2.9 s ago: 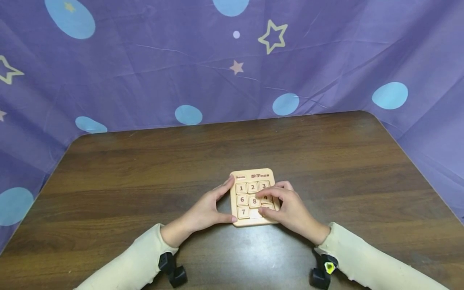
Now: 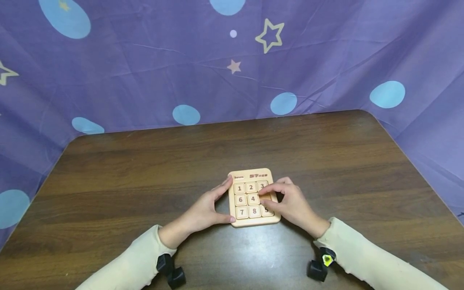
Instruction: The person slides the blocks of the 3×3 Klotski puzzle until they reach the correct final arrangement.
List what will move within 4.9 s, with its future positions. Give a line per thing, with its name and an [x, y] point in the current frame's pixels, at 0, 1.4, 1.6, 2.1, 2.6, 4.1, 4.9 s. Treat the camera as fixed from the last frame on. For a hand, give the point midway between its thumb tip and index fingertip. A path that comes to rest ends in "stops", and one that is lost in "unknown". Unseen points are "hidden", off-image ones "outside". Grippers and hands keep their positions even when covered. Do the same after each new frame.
wooden tile numbered 8: [254, 211] [254, 211] [254, 211] [254, 211] [254, 211] [267, 210] hidden
wooden tile numbered 5: [266, 210] [266, 208] [266, 206] [265, 198] stops
right hand: [255, 199] [262, 207] [262, 205] [260, 198] [253, 204] [255, 213] [236, 212]

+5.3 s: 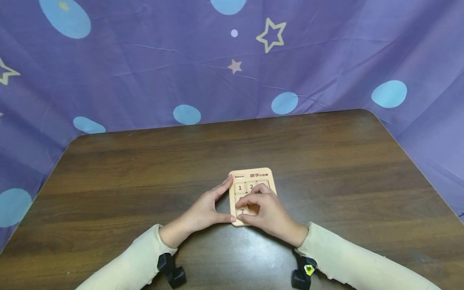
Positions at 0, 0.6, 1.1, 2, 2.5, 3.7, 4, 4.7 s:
wooden tile numbered 7: [242, 212] [243, 212] [245, 213] [255, 212] stops
wooden tile numbered 6: [241, 199] [241, 199] [241, 199] [241, 199] [241, 200] [242, 212] stops
right hand: [233, 213] [232, 213] [235, 215] [242, 204] [241, 205] [242, 211] [253, 199] [252, 199]

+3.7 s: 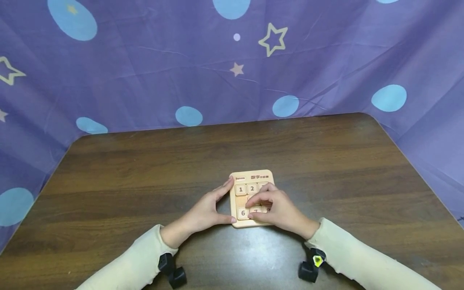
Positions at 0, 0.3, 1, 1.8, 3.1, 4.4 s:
wooden tile numbered 4: [254, 200] [253, 200] [251, 200] [241, 201] stops
wooden tile numbered 5: [266, 199] [266, 199] [266, 199] [266, 199] [266, 199] [254, 200]
right hand: [243, 212] [254, 201] [253, 200] [246, 201] [266, 199] [255, 199]

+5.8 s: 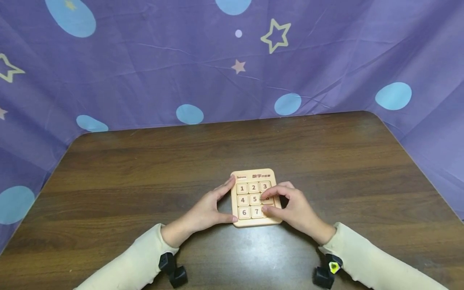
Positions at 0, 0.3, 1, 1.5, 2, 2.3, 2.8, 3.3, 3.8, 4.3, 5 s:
wooden tile numbered 7: [257, 212] [257, 212] [263, 211] [269, 211] stops
wooden tile numbered 6: [244, 213] [244, 213] [244, 213] [244, 213] [244, 213] [244, 213] [244, 213] [244, 213] [249, 213] [258, 212] [256, 212]
right hand: [257, 204] [249, 210] [253, 213] [259, 212] [247, 213] [240, 213] [235, 214] [234, 215] [240, 215] [248, 214] [243, 204]

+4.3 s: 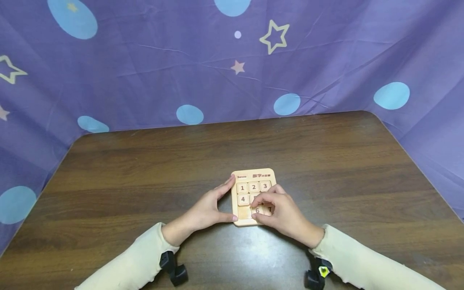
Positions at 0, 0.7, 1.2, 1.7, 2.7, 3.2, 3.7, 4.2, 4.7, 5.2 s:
wooden tile numbered 4: [243, 199] [243, 199] [244, 210] stops
wooden tile numbered 5: [254, 198] [254, 198] [255, 198] [255, 198] [253, 198] [246, 199] stops
right hand: [248, 213] [243, 203] [244, 210] [254, 201] [255, 199] [249, 199] [243, 202] [250, 207] [254, 211] [254, 210]

